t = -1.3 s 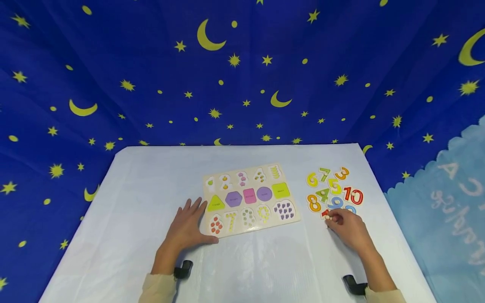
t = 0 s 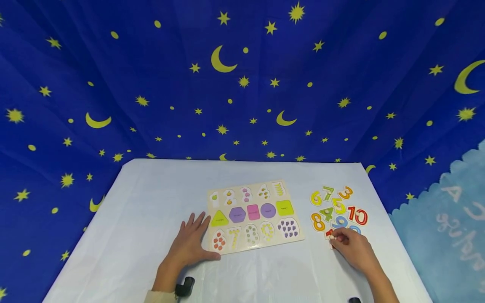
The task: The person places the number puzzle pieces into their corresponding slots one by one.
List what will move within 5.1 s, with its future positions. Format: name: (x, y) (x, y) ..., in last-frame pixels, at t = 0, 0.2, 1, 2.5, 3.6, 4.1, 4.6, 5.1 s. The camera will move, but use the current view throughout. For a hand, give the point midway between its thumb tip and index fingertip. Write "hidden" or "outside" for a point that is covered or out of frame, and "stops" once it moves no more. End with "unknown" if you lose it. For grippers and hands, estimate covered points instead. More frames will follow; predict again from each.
red number 1 puzzle piece: (331, 237) (332, 237) (325, 230) (293, 219) (261, 207) (249, 204) (239, 203) (227, 201)
right hand: (330, 240) (331, 239) (326, 230) (292, 219) (259, 206) (247, 204) (237, 203) (225, 202)

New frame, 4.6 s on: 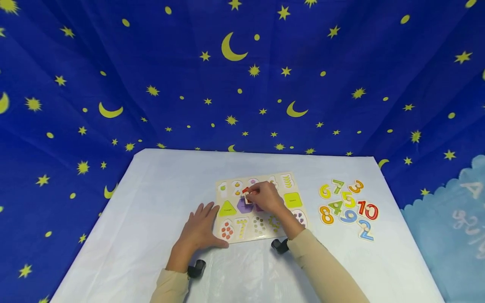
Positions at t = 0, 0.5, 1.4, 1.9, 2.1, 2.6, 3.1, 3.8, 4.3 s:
red number 1 puzzle piece: (247, 195) (235, 193) (223, 191) stops
right hand: (245, 195) (234, 193) (222, 191) (223, 190) (222, 190) (222, 191) (230, 188) (242, 191) (256, 193)

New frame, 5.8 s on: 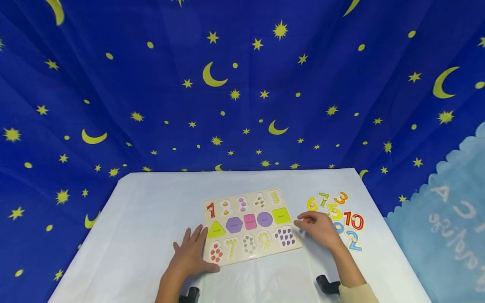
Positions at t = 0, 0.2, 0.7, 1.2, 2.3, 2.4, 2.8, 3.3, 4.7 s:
orange number 8 puzzle piece: (314, 228) (314, 228) (314, 228) (313, 227) (311, 227) (309, 227) (305, 227) (301, 228) (275, 232)
right hand: (295, 220) (307, 221) (316, 225) (313, 228) (310, 226) (309, 226) (305, 226) (300, 228) (275, 232)

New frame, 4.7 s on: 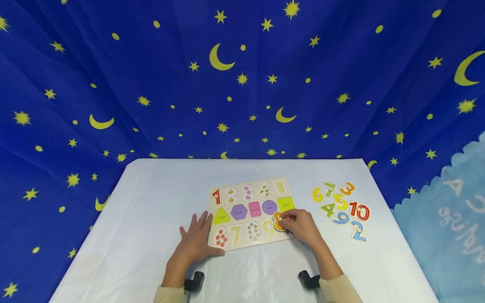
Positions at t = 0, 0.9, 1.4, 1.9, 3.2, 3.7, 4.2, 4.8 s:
orange number 8 puzzle piece: (280, 221) (265, 224) (255, 229) stops
right hand: (279, 221) (264, 225) (254, 229) (251, 231) (267, 221) (288, 217) (301, 210) (318, 195)

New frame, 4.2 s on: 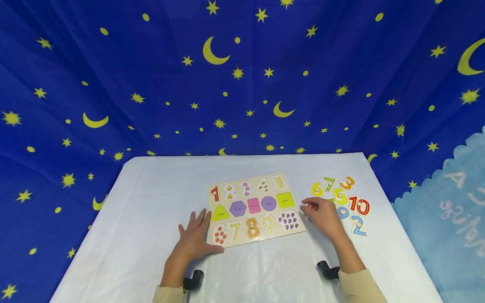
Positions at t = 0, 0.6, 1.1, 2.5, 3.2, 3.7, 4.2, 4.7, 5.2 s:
yellow number 6 puzzle piece: (317, 189) (317, 189) (316, 189) (316, 190) (309, 194) (305, 197) (298, 200) (290, 202) (283, 204)
right hand: (300, 206) (318, 191) (317, 188) (315, 191) (309, 195) (305, 197) (299, 201) (291, 204) (282, 206)

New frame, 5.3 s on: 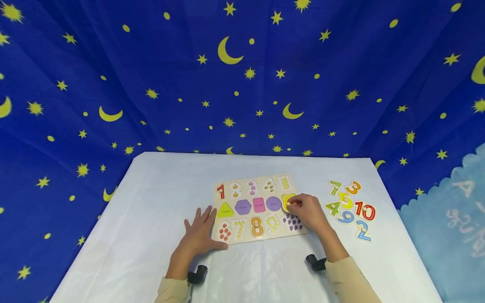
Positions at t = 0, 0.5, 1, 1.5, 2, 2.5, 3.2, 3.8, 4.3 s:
yellow number 6 puzzle piece: (288, 204) (280, 207) (269, 208) (260, 211) (250, 214) (241, 218) (225, 229) stops
right hand: (287, 206) (280, 208) (267, 210) (258, 213) (248, 217) (240, 220) (225, 232) (223, 233) (231, 230)

